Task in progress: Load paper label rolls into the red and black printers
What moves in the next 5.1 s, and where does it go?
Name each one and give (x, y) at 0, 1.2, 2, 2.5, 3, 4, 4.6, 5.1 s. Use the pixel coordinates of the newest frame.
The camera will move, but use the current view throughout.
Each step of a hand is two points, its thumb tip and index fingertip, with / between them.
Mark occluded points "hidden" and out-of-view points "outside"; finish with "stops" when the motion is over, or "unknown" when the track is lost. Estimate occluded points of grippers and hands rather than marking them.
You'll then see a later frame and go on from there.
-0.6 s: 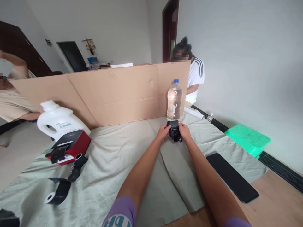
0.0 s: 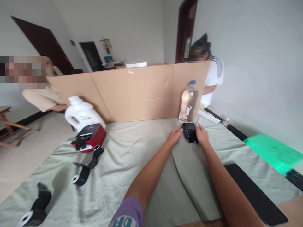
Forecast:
red and black label printer: (90, 137) (89, 137) (124, 132) (140, 146) stops
left hand: (183, 129)/(180, 129) (74, 140)/(79, 136) (105, 140)/(109, 131) (127, 153)/(128, 143) (127, 154)/(128, 144) (125, 156)/(128, 146) (128, 156)/(128, 149) (127, 155)/(128, 149)
right hand: (197, 125)/(196, 124) (86, 147)/(96, 135) (125, 144)/(130, 128) (141, 158)/(148, 143) (139, 160)/(147, 144) (139, 162)/(148, 146) (140, 161)/(148, 142) (140, 161)/(148, 143)

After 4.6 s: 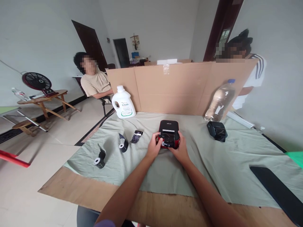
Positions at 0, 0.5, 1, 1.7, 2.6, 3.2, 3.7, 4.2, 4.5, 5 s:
thin black label roll: (137, 135) (137, 135) (137, 135) (137, 135) (137, 135) (137, 135) (137, 135) (137, 135) (137, 135) (132, 129)
black label roll with white core: hidden hidden hidden hidden hidden hidden (151, 122) (126, 124) stops
right hand: (169, 145)/(178, 131) (169, 145)/(178, 131) (169, 145)/(178, 131) (170, 145)/(179, 132) (181, 137)/(177, 128) (170, 132)/(167, 133) (153, 121)/(153, 119) (130, 124)/(130, 121) (133, 125)/(136, 122) (135, 131)/(136, 127)

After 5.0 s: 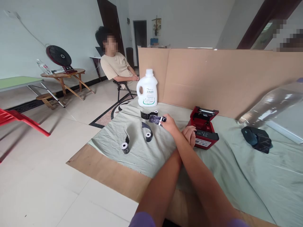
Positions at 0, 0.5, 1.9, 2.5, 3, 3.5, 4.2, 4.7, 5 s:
thin black label roll: (158, 120) (179, 129) hidden hidden hidden hidden hidden hidden hidden
left hand: (194, 132)/(198, 131) (193, 133)/(194, 129) (201, 134)/(207, 132) (200, 139)/(204, 134) (195, 132)/(196, 128) (196, 133)/(197, 127) (194, 133)/(196, 128) (193, 133)/(193, 125) (192, 131)/(192, 124)
right hand: (162, 122)/(162, 118) (187, 127)/(186, 122) (218, 116)/(217, 113) (213, 128)/(211, 121) (214, 130)/(207, 120) (216, 128)/(208, 121) (213, 131)/(209, 121) (215, 130)/(211, 121) (217, 129)/(211, 121)

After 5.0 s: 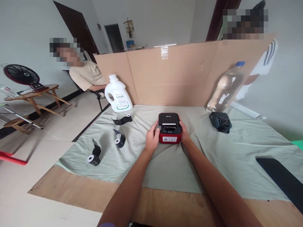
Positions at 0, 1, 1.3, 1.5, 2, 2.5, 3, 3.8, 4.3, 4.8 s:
small black label printer: (220, 122) (220, 122) (220, 122) (220, 122) (220, 122) (220, 122) (220, 122) (220, 122) (218, 121) (170, 124)
red and black label printer: (169, 128) (170, 128) (170, 128) (169, 128) (170, 129) (126, 112) (120, 114) stops
black label roll with white core: (125, 120) (105, 126) (103, 139) (109, 146) (110, 143) stops
left hand: (157, 128)/(157, 121) (103, 117)/(97, 120) (102, 131)/(95, 137) (110, 140)/(104, 144) (164, 127)/(164, 123) (116, 111)/(121, 112) (112, 112)/(115, 114) (181, 166)/(185, 154) (185, 178)/(189, 160) (188, 189)/(195, 173)
right hand: (180, 121)/(176, 115) (180, 120)/(176, 116) (179, 121)/(175, 116) (180, 121)/(176, 116) (178, 143)/(175, 130) (128, 120)/(129, 111) (124, 121)/(128, 112) (223, 127)/(234, 125) (212, 121)/(229, 115) (164, 127)/(177, 115)

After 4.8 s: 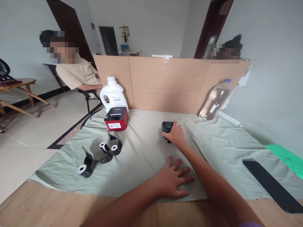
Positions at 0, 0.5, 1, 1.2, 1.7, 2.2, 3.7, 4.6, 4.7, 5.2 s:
black label roll with white core: hidden hidden hidden hidden hidden hidden (167, 130) (162, 119) (150, 125) (133, 150)
left hand: (191, 196)/(196, 179) (193, 206)/(200, 187) (196, 218)/(203, 194) (197, 222)/(203, 196) (193, 192)/(195, 195) (160, 130)/(160, 130) (163, 116)/(165, 120) (163, 123)/(161, 122) (153, 127)/(149, 127) (135, 154)/(131, 153)
right hand: (163, 133)/(175, 121) (169, 128)/(178, 122) (190, 145)/(191, 137) (190, 148)/(191, 140) (180, 130)/(177, 129) (177, 125)/(176, 120) stops

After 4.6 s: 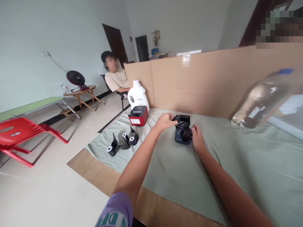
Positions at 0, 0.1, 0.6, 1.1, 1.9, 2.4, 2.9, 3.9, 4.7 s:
small black label printer: (183, 132) (182, 132) (179, 132) (179, 133) (179, 128) (179, 128) (179, 128) (179, 128) (170, 134)
black label roll with white core: (125, 139) (125, 139) (125, 139) (125, 140) (147, 120) (174, 131) (179, 126) (184, 127) (181, 129)
black label roll with white core: (176, 120) (162, 124) (145, 144) stops
left hand: (176, 123)/(175, 122) (165, 126)/(162, 126) (147, 148)/(144, 147) (121, 138)/(118, 137) (142, 120)/(140, 115) (173, 130)/(171, 124) (179, 140)/(178, 138) (181, 145)/(176, 136) (181, 145)/(177, 135)
right hand: (193, 127)/(193, 124) (193, 127)/(193, 124) (193, 126)/(194, 125) (193, 127)/(193, 125) (187, 124)/(185, 122) (176, 131)/(175, 128) (181, 126)/(182, 124) (187, 127)/(184, 124) (187, 126)/(186, 123)

